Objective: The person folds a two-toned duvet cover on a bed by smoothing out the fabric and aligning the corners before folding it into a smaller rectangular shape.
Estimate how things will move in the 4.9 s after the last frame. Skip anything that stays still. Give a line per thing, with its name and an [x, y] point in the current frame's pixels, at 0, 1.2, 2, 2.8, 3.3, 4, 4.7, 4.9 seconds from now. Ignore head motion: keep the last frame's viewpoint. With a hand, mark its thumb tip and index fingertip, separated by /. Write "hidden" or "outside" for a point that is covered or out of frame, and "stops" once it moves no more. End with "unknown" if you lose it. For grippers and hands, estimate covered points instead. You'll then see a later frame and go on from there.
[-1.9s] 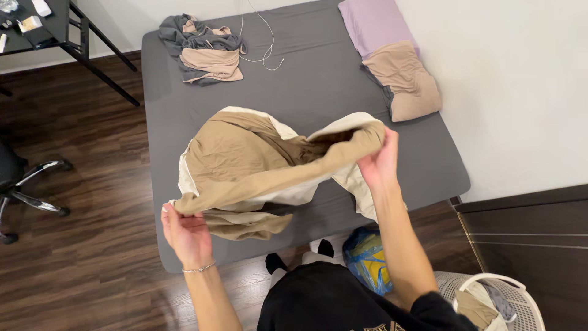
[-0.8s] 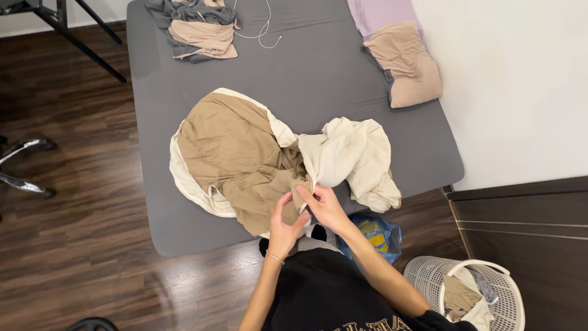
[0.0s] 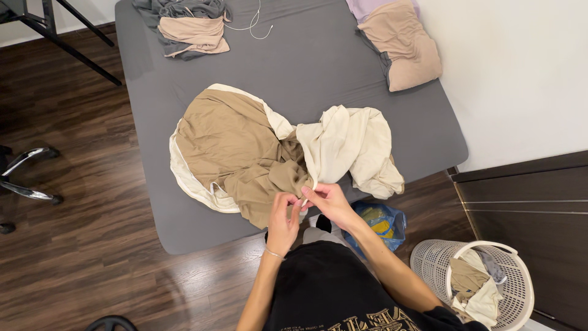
tan and cream duvet cover: [280, 158] [285, 157] [285, 157] [287, 155] [290, 161] [287, 163] [298, 164] [298, 155]
left hand: [300, 201]/[295, 200] [295, 196]/[300, 200] [304, 214]/[302, 216] [299, 217]/[280, 222] [292, 239]/[281, 240] [211, 213]/[203, 226] [201, 217]/[193, 229] [191, 208]/[189, 223]
right hand: [304, 192]/[300, 199] [309, 185]/[292, 198] [320, 183]/[306, 195] [320, 208]/[328, 199] [317, 173]/[316, 176] [368, 167]/[367, 166] [445, 120]/[441, 118] [418, 140]/[408, 137]

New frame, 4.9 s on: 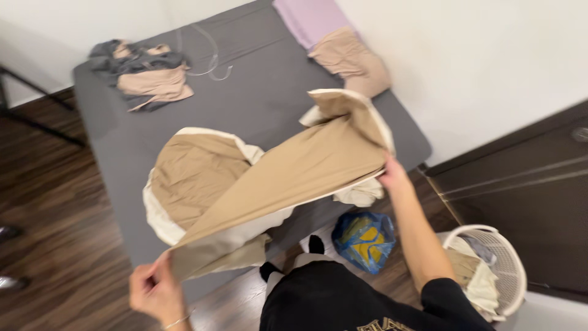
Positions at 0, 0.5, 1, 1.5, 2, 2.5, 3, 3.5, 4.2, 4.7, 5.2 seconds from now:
tan and cream duvet cover: [271, 179] [269, 189] [266, 182] [257, 180] [257, 189] [256, 188] [257, 188] [256, 182] stops
left hand: [170, 252]/[169, 268] [150, 258]/[146, 274] [260, 196]/[275, 198] [261, 196]/[264, 195] [306, 221]/[307, 215] [307, 222]/[311, 217] [288, 214]/[286, 206] [275, 191]/[279, 190] [283, 200]/[286, 201] [278, 200]/[278, 202] [268, 196]/[270, 198]
right hand: [381, 145]/[372, 143] [375, 155]/[367, 153] [294, 233]/[291, 231] [293, 236]/[288, 224] [290, 202]/[290, 207] [291, 209]/[300, 220] [307, 171]/[298, 174] [287, 203]/[287, 205] [290, 194]/[280, 199] [301, 182]/[301, 188] [293, 198]/[297, 197]

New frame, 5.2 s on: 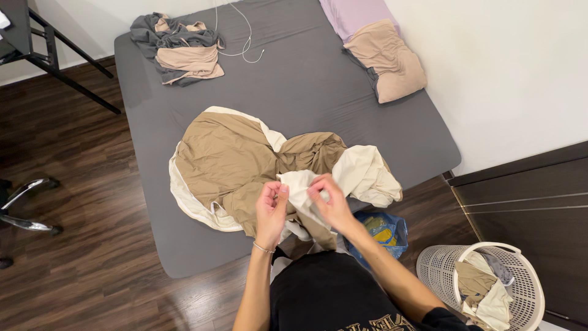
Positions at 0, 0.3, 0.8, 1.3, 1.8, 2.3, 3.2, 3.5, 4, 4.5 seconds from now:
tan and cream duvet cover: [277, 169] [277, 169] [268, 165] [251, 171] [248, 178] [257, 175] [252, 193] [252, 187] [246, 197] [251, 196]
left hand: [285, 186]/[287, 189] [287, 190]/[288, 192] [294, 202]/[295, 203] [247, 206]/[267, 201] [250, 211]/[257, 210] [280, 202]/[288, 197] [257, 201]/[247, 190] [291, 217]/[288, 208] [271, 224]/[284, 222] [242, 224]/[246, 217]
right hand: [309, 192]/[313, 192] [312, 189]/[317, 189] [293, 213]/[289, 201] [301, 201]/[291, 200] [295, 208]/[293, 205] [319, 198]/[317, 193] [323, 187]/[322, 177] [289, 198]/[286, 208] [288, 213]/[289, 221] [332, 179]/[327, 189]

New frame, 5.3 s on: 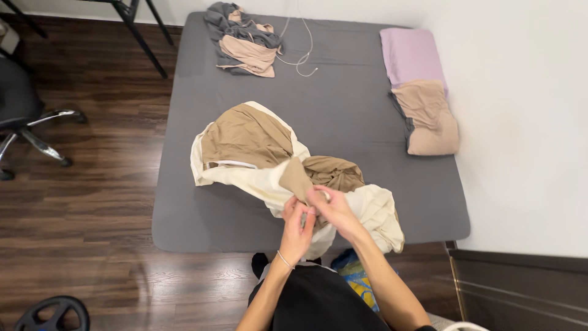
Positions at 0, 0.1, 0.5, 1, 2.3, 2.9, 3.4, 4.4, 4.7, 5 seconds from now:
tan and cream duvet cover: [289, 173] [291, 170] [291, 174] [296, 173] [306, 176] [302, 174] [324, 170] [323, 180] [326, 185] [329, 190]
left hand: [310, 210]/[306, 211] [311, 212]/[307, 214] [282, 192]/[292, 194] [299, 182]/[285, 194] [329, 196]/[336, 180] [315, 197]/[311, 191] [247, 153]/[242, 144] [303, 164]/[305, 153] [292, 167]/[304, 154] [294, 183]/[293, 170]
right hand: [310, 194]/[306, 191] [306, 193]/[304, 195] [310, 201]/[305, 204] [321, 197]/[316, 195] [343, 182]/[332, 185] [347, 174]/[341, 184] [518, 142]/[505, 147] [307, 214]/[317, 192] [332, 195]/[330, 195] [366, 177]/[364, 183]

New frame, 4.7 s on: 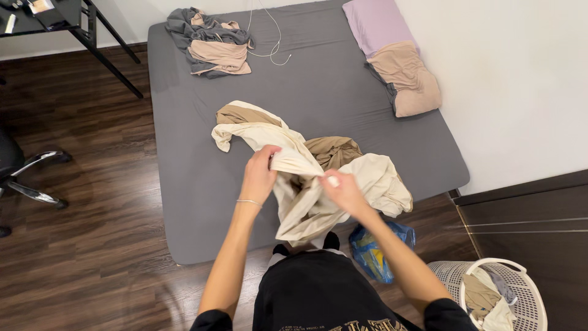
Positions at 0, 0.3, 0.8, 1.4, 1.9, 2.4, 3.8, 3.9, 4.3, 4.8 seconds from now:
tan and cream duvet cover: [311, 173] [314, 177] [315, 178] [319, 171] [319, 171] [315, 174] [317, 172] [319, 172] [312, 175] [317, 146]
left hand: [273, 164]/[281, 148] [280, 179]/[275, 166] [271, 175]/[277, 178] [299, 180]/[306, 180] [302, 191]/[309, 193] [281, 186]/[287, 187] [317, 197]/[306, 184] [313, 194]/[309, 185] [267, 159]/[269, 160] [158, 177]/[159, 170]
right hand: [319, 181]/[317, 182] [345, 155]/[345, 161] [365, 151]/[367, 158] [305, 193]/[305, 194] [310, 190]/[311, 195] [319, 192]/[319, 197] [321, 185]/[320, 188] [320, 185]/[317, 187] [355, 163]/[348, 164] [492, 210]/[480, 214]

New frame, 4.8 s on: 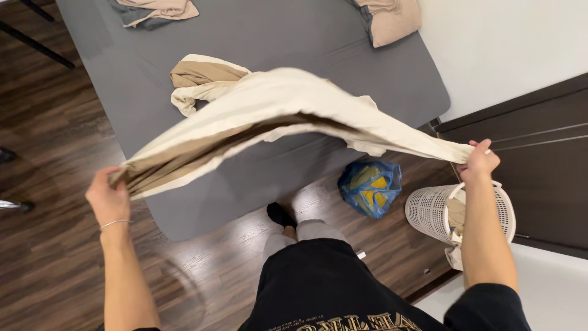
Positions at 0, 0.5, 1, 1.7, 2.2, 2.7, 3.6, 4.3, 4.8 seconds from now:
tan and cream duvet cover: [289, 106] [288, 140] [271, 149] [251, 162] [248, 173] [255, 184] [351, 126] [260, 146] [247, 154]
left hand: [119, 179]/[118, 170] [102, 211]/[95, 199] [58, 180]/[72, 167] [42, 169]/[49, 162] [79, 181]/[85, 174] [138, 198]/[143, 194] outside [82, 89]/[88, 81] [113, 60]/[119, 55]
right hand: [478, 137]/[466, 143] [489, 150]/[488, 157] [474, 193]/[474, 194] [423, 249]/[420, 245] [388, 254]/[386, 248] [334, 256]/[331, 253] outside/[517, 322] [341, 287]/[334, 279] [373, 296]/[373, 289]

